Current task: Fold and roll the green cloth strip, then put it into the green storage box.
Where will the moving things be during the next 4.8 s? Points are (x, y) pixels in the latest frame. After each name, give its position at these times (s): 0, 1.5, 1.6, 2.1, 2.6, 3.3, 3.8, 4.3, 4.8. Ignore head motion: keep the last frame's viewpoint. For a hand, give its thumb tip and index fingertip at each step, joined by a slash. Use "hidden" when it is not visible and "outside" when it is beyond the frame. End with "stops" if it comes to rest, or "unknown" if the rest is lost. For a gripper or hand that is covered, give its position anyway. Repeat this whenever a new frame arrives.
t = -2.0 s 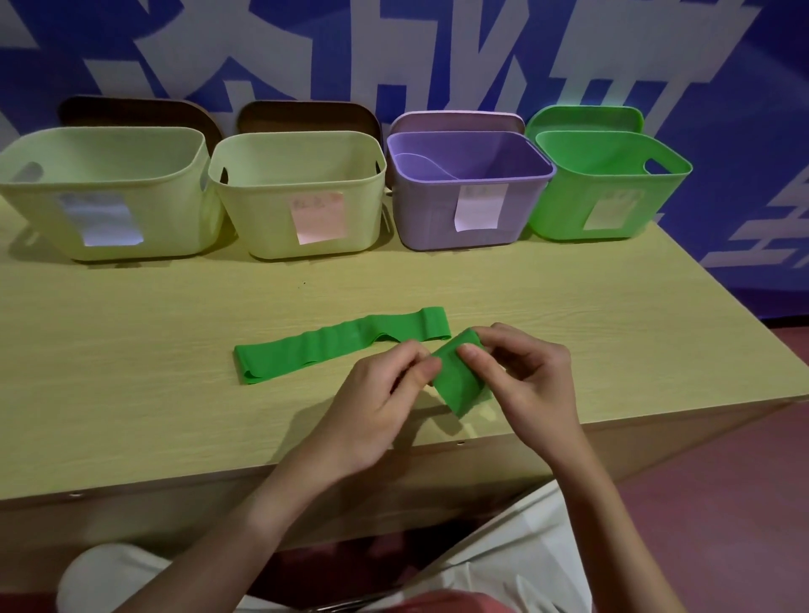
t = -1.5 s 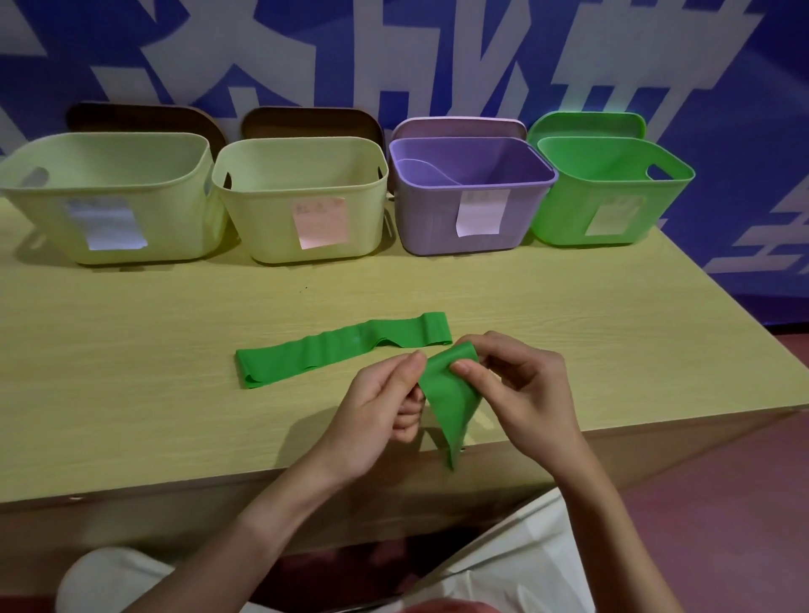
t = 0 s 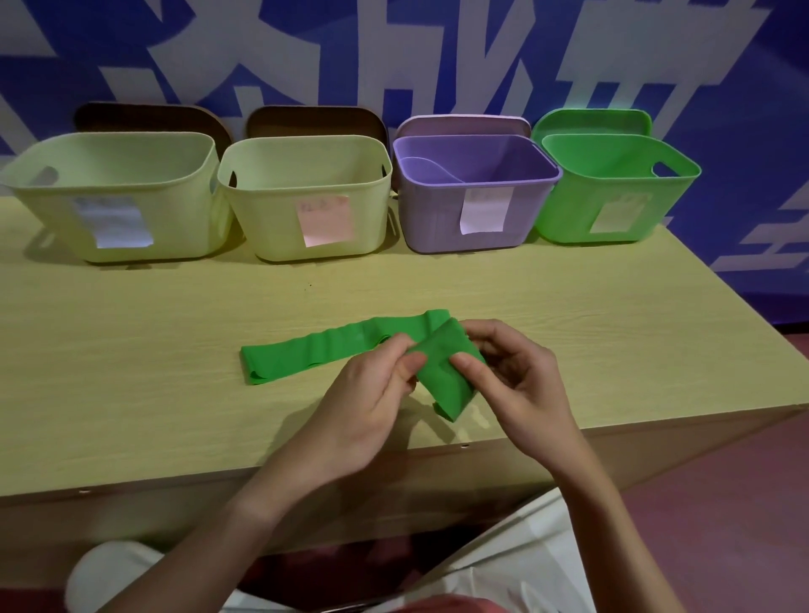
green cloth strip: (446, 365) (457, 383) (453, 379) (440, 365) (450, 373) (448, 377) (442, 364) (454, 362) (444, 351)
left hand: (428, 349)/(419, 380) (423, 344)/(431, 375) (425, 352)/(438, 365) (410, 341)/(423, 361) (424, 357)/(427, 376) (416, 360)/(429, 387) (416, 353)/(427, 358) (423, 348)/(442, 371) (416, 350)/(429, 353)
right hand: (450, 351)/(442, 327) (456, 355)/(464, 363) (451, 355)/(462, 364) (443, 349)/(440, 316) (446, 350)/(446, 332) (447, 359)/(446, 337) (443, 358)/(441, 330) (457, 350)/(453, 324) (440, 352)/(445, 311)

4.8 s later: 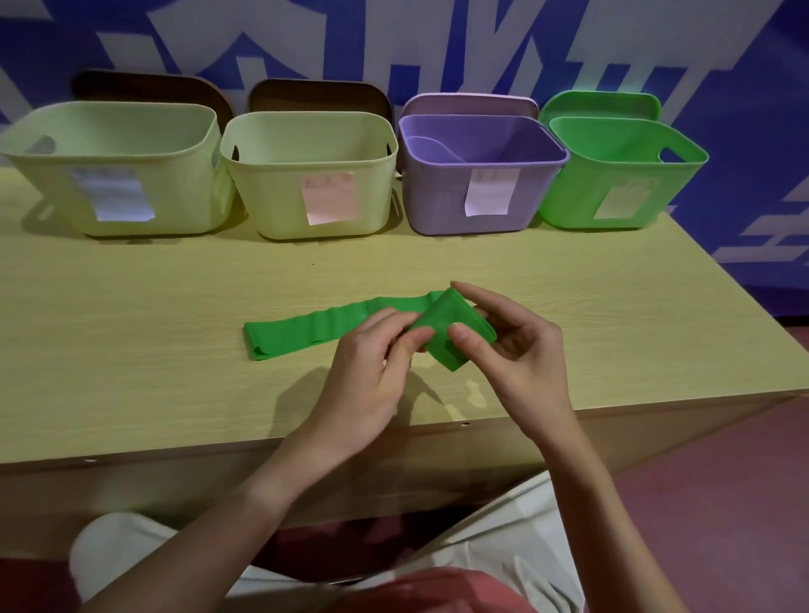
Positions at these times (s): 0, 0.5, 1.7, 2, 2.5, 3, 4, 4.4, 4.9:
green cloth strip: (451, 326) (455, 321) (444, 355) (452, 340) (516, 300) (614, 203) (597, 184) (598, 194) (600, 190)
left hand: (423, 324)/(435, 329) (422, 319)/(443, 335) (437, 360)/(457, 355) (442, 352)/(447, 329) (510, 306)/(511, 289) (608, 210)/(613, 192) (588, 179)/(591, 175) (593, 193)/(588, 194) (612, 178)/(586, 185)
right hand: (448, 327)/(453, 286) (462, 316)/(460, 282) (457, 347)/(450, 329) (467, 336)/(460, 300) (529, 291)/(530, 276) (625, 191)/(630, 179) (650, 148)/(660, 135) stops

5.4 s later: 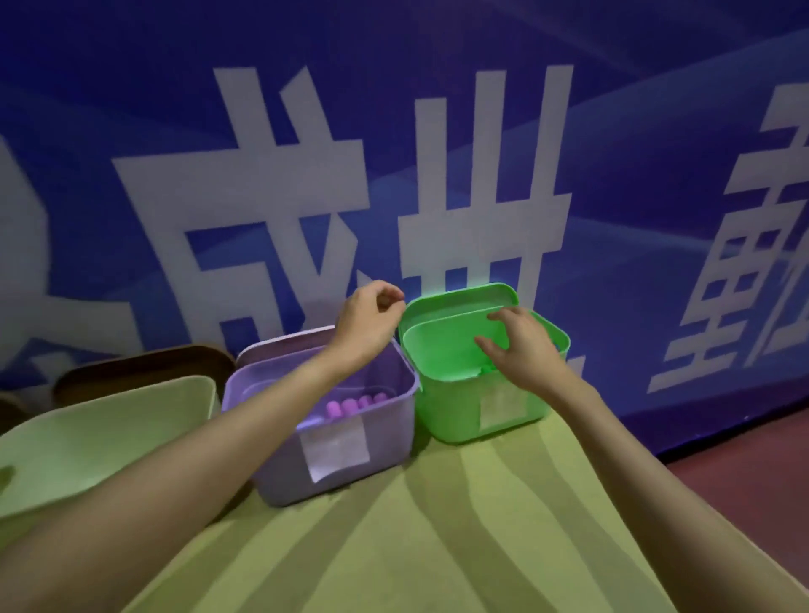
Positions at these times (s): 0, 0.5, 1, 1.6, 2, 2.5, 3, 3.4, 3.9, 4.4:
left hand: (400, 306)/(403, 301) (145, 607)/(153, 547) outside outside outside outside outside outside outside outside
right hand: (474, 336)/(489, 314) (310, 541)/(325, 476) outside outside outside outside outside outside outside outside

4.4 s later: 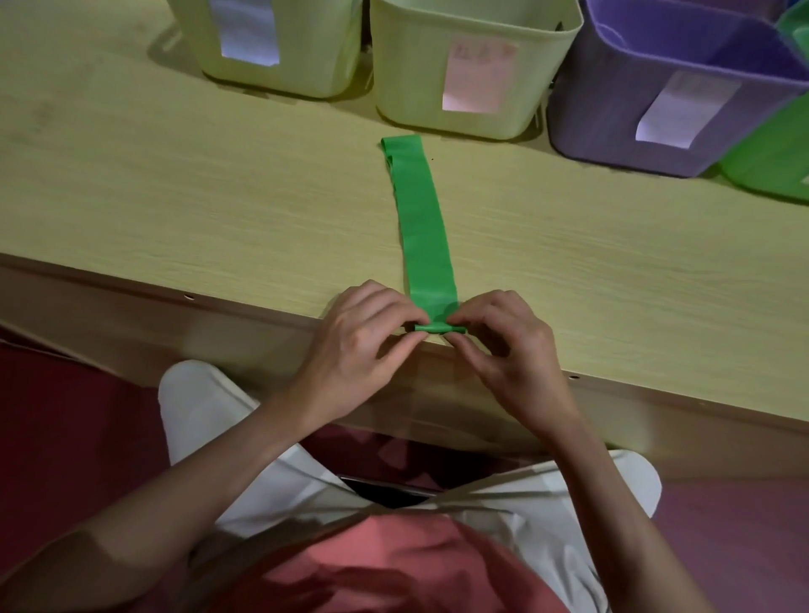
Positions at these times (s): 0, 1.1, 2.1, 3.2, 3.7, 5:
left hand: (423, 329)/(420, 315) (422, 325)/(410, 324) (420, 312)/(413, 305) (421, 300)/(416, 299) (414, 296)/(408, 288) (427, 289)/(419, 278)
right hand: (451, 334)/(450, 319) (445, 322)/(459, 297) (447, 315)/(451, 315) (448, 306)/(451, 300) (442, 308)/(448, 291) (449, 287)/(445, 286)

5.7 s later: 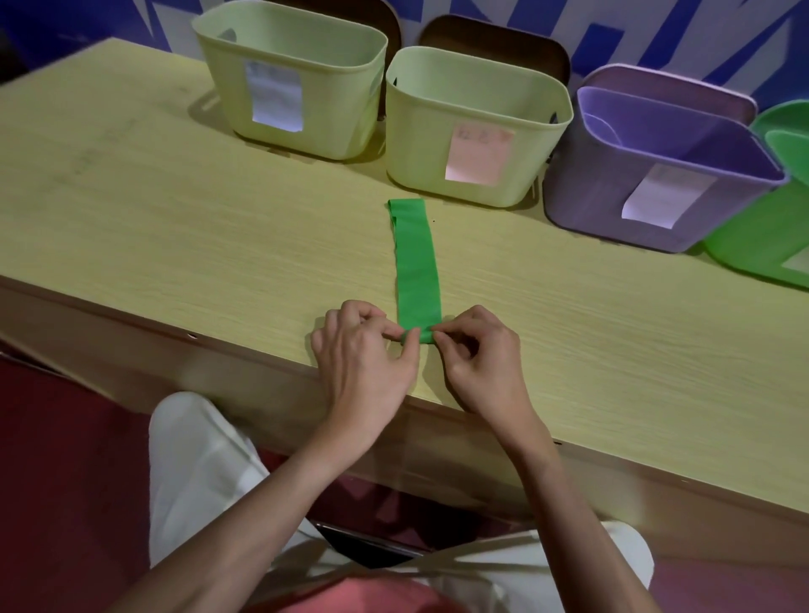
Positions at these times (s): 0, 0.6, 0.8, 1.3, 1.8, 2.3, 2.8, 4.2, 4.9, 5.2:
green cloth strip: (416, 270) (415, 273) (416, 271) (417, 286) (446, 296) (505, 310) (514, 333) (518, 326) (537, 321) (531, 322)
left hand: (413, 334)/(399, 339) (416, 332)/(408, 327) (414, 338)/(408, 323) (402, 322)/(415, 317) (433, 276)/(448, 262) (471, 265)/(492, 258) (487, 294)/(507, 288) (491, 283)/(499, 310) (514, 290)/(521, 282) (495, 269)/(514, 289)
right hand: (439, 335)/(432, 328) (435, 331)/(437, 331) (433, 330)/(437, 327) (426, 329)/(427, 311) (463, 283)/(470, 267) (495, 283)/(510, 234) (507, 300)/(515, 281) (529, 303)/(526, 276) (543, 286)/(540, 270) (532, 289)/(535, 246)

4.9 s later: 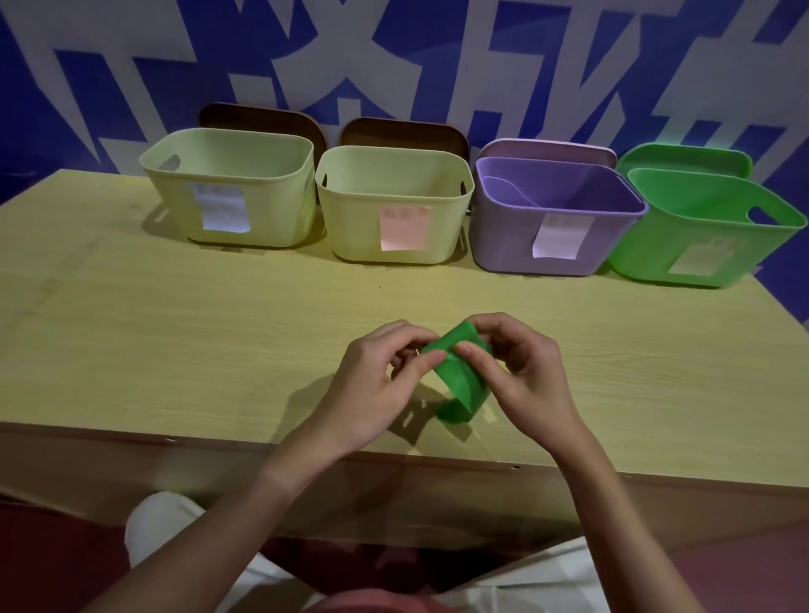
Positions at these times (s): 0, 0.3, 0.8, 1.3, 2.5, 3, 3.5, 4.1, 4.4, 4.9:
green cloth strip: (461, 370) (458, 372) (457, 368) (453, 367) (455, 358) (449, 354) (450, 366) (448, 363) (454, 359) (455, 368)
left hand: (439, 349)/(445, 340) (422, 334)/(441, 346) (433, 343)/(442, 336) (421, 336)/(429, 362) (426, 330)/(436, 363) (423, 339)/(426, 357) (418, 338)/(414, 374) (413, 333)/(417, 361) (422, 329)/(431, 362) (423, 342)/(442, 347)
right hand: (459, 343)/(456, 329) (452, 345)/(448, 311) (449, 335)/(452, 322) (448, 351)/(439, 315) (456, 341)/(451, 320) (449, 343)/(450, 316) (447, 346)/(442, 329) (445, 346)/(443, 311) (450, 339)/(448, 317) (446, 351)/(448, 320)

